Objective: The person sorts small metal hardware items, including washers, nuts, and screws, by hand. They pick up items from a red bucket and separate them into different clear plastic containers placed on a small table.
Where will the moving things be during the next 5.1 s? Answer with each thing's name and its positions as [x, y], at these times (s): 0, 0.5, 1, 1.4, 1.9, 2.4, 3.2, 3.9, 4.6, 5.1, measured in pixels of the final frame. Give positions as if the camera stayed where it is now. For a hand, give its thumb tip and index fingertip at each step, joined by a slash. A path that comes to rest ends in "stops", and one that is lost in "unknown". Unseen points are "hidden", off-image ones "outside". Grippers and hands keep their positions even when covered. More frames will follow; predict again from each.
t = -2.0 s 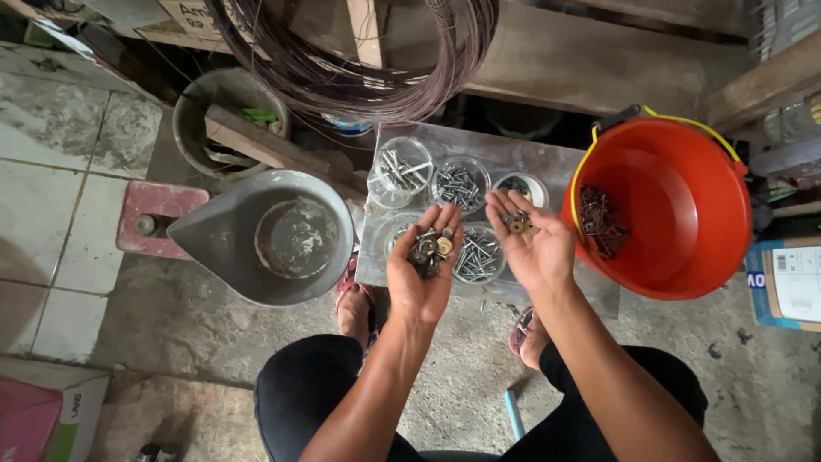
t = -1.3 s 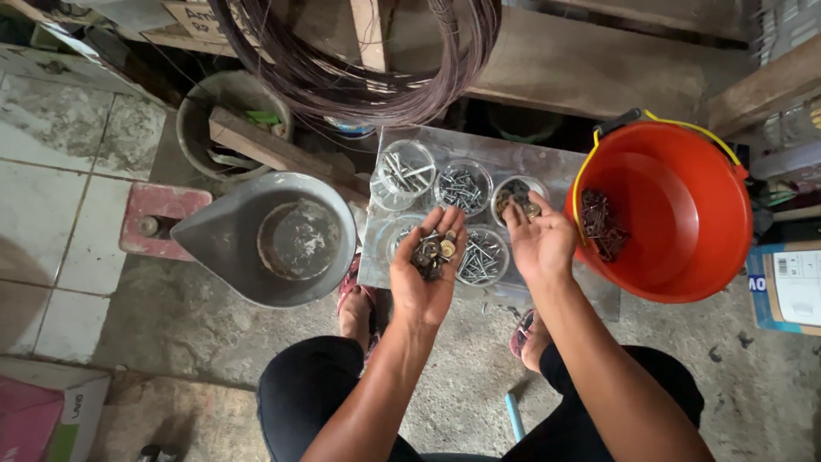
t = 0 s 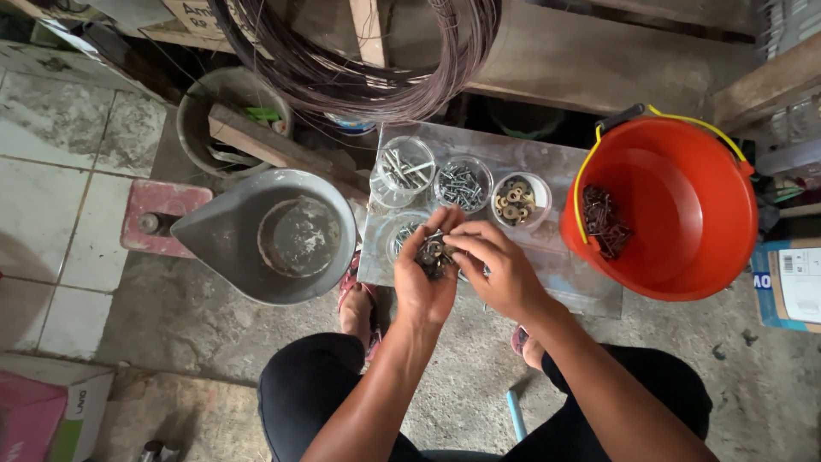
small bunch of metal washers: hidden [481, 251] [492, 232] [523, 213] [521, 200] hidden hidden hidden hidden hidden
right hand: [453, 256]/[443, 240] [462, 254]/[460, 240] [508, 233]/[479, 210] [530, 231]/[518, 193] [537, 226]/[537, 194] [446, 262]/[443, 243] [451, 258]/[451, 253] [462, 259]/[460, 251] [476, 188]/[470, 178] [450, 254]/[436, 251]

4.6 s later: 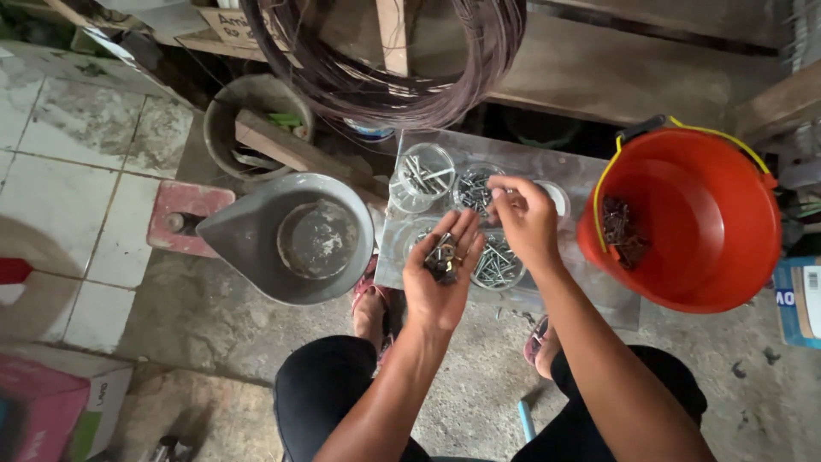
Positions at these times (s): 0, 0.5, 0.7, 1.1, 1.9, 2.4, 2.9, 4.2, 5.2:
handful of mixed screws and washers: [441, 259] [452, 267] [455, 263] [458, 259] [463, 265] [456, 260] [454, 259] [452, 261] [439, 257]
small bunch of metal washers: hidden hidden hidden [487, 247] hidden hidden [516, 245] [505, 249] [531, 234]
left hand: [429, 238]/[451, 211] [447, 239]/[470, 214] [447, 238]/[473, 213] [447, 237]/[473, 213] [454, 239]/[478, 218] [445, 236]/[472, 210] [442, 236]/[466, 206] [442, 233]/[465, 209] [428, 232]/[448, 207]
right hand: [495, 194]/[489, 184] [468, 258]/[454, 255] [473, 255]/[466, 250] [500, 246]/[491, 235] [479, 252]/[469, 229] [511, 239]/[505, 229] [511, 242]/[500, 235] [506, 236]/[494, 232] [537, 221]/[527, 198]

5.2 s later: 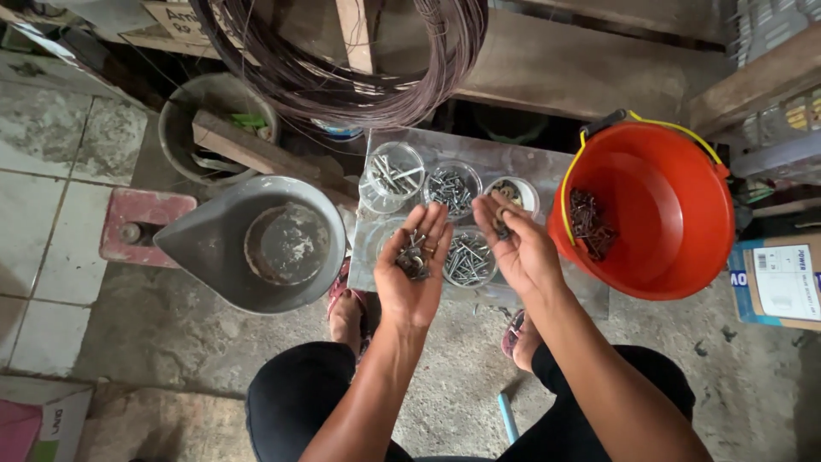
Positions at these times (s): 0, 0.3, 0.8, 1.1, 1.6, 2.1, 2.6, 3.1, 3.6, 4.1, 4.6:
handful of mixed screws and washers: [412, 255] [414, 257] [412, 260] [413, 259] [413, 260] [425, 259] [428, 264] [432, 269] [433, 266] [434, 264] [427, 269]
small bunch of metal washers: [502, 227] [515, 219] [520, 211] [511, 205] hidden hidden hidden hidden hidden hidden hidden
left hand: [399, 232]/[418, 205] [401, 232]/[420, 206] [400, 233]/[418, 206] [400, 233]/[420, 207] [400, 233]/[419, 207] [410, 238]/[439, 208] [417, 239]/[442, 215] [422, 244]/[447, 224] [419, 241]/[444, 222] [420, 241]/[449, 219] [414, 238]/[440, 222]
right hand: [507, 214]/[496, 193] [525, 203]/[513, 190] [541, 196]/[520, 189] [542, 193]/[523, 186] [514, 217]/[516, 184] [430, 281]/[435, 241] [437, 278]/[426, 247] [440, 281]/[424, 259] [466, 259]/[459, 239] [478, 249]/[462, 240] [480, 240]/[437, 226]

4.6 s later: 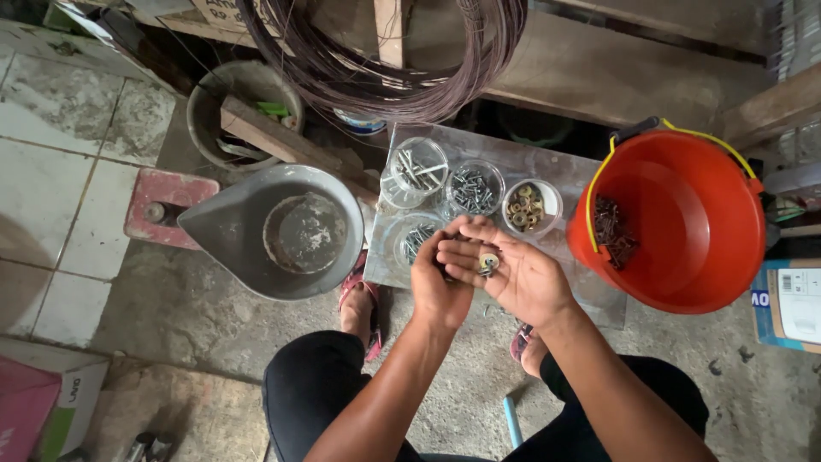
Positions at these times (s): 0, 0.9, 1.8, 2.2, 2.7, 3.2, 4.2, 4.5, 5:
handful of mixed screws and washers: [445, 266] [410, 244] [412, 247] [416, 247] [417, 247] [417, 248] [405, 244] [407, 245] [434, 250]
small bunch of metal washers: [488, 264] [519, 250] [526, 235] [544, 222] [540, 214] hidden hidden hidden hidden
left hand: [435, 233]/[461, 220] [391, 218]/[413, 197] [392, 221]/[414, 199] [396, 222]/[419, 201] [398, 221]/[420, 201] [397, 221]/[421, 200] [385, 219]/[406, 195] [386, 219]/[408, 196] [417, 226]/[444, 201]
right hand: [504, 240]/[461, 223] [523, 249]/[505, 220] [528, 245]/[515, 212] [545, 225]/[541, 200] [543, 222]/[541, 203] [542, 228]/[552, 199] [494, 281]/[470, 254] [485, 289]/[461, 276] [485, 200]/[490, 174]

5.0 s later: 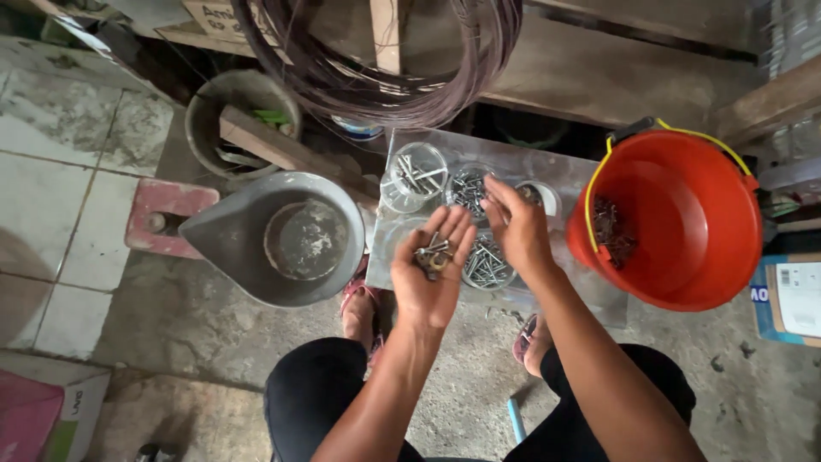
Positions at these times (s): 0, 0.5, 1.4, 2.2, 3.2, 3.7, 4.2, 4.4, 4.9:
handful of mixed screws and washers: [432, 255] [435, 256] [447, 259] [444, 257] [449, 264] [455, 266] [451, 264] stops
small bunch of metal washers: hidden hidden hidden [487, 253] [480, 270] stops
left hand: [415, 232]/[441, 206] [413, 232]/[444, 201] [428, 235]/[462, 208] [424, 236]/[456, 208] [434, 241]/[462, 212] [441, 244]/[471, 218] stops
right hand: [482, 204]/[485, 178] [464, 265]/[463, 252] [471, 263]/[460, 256] [498, 246]/[479, 234] [454, 291]/[453, 251] [459, 285]/[455, 261] [470, 272]/[459, 258] [485, 258]/[467, 256] [491, 254]/[470, 251]

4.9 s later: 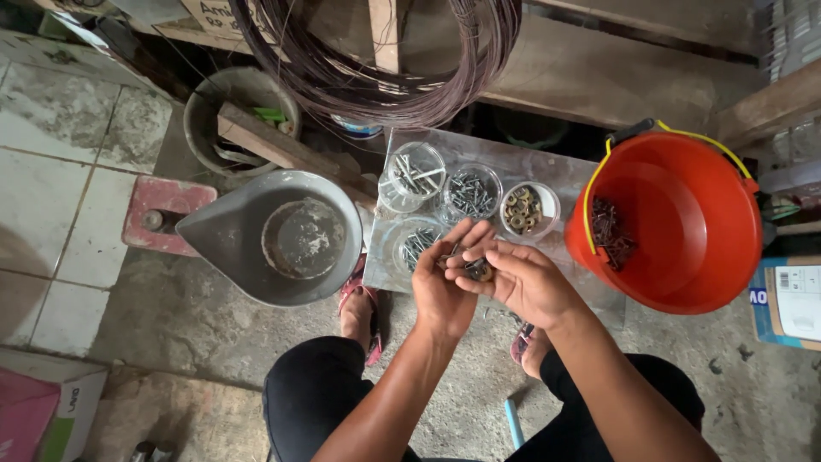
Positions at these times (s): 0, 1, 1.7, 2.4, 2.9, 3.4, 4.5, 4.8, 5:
handful of mixed screws and washers: [449, 258] [434, 247] [432, 249] [431, 250] [433, 248] [444, 260] [446, 261] [438, 252] [436, 251]
small bunch of metal washers: [476, 269] [526, 229] [530, 223] [537, 220] hidden hidden hidden hidden hidden
single brass washer: [438, 259] [422, 253] [418, 254] [419, 255] [421, 256] [438, 267] [510, 227] [527, 218] [521, 216]
left hand: [439, 242]/[467, 217] [416, 234]/[439, 207] [408, 236]/[434, 208] [411, 236]/[436, 208] [413, 236]/[438, 204] [437, 257]/[460, 215] [437, 254]/[461, 221] [419, 245]/[443, 212] [417, 244]/[442, 210]
right hand: [491, 252]/[469, 249] [534, 247]/[526, 208] [537, 230]/[533, 202] [539, 239]/[541, 206] [533, 236]/[549, 193] [451, 271]/[448, 263] [457, 276]/[456, 271] [533, 219]/[531, 225] [538, 216]/[536, 212]

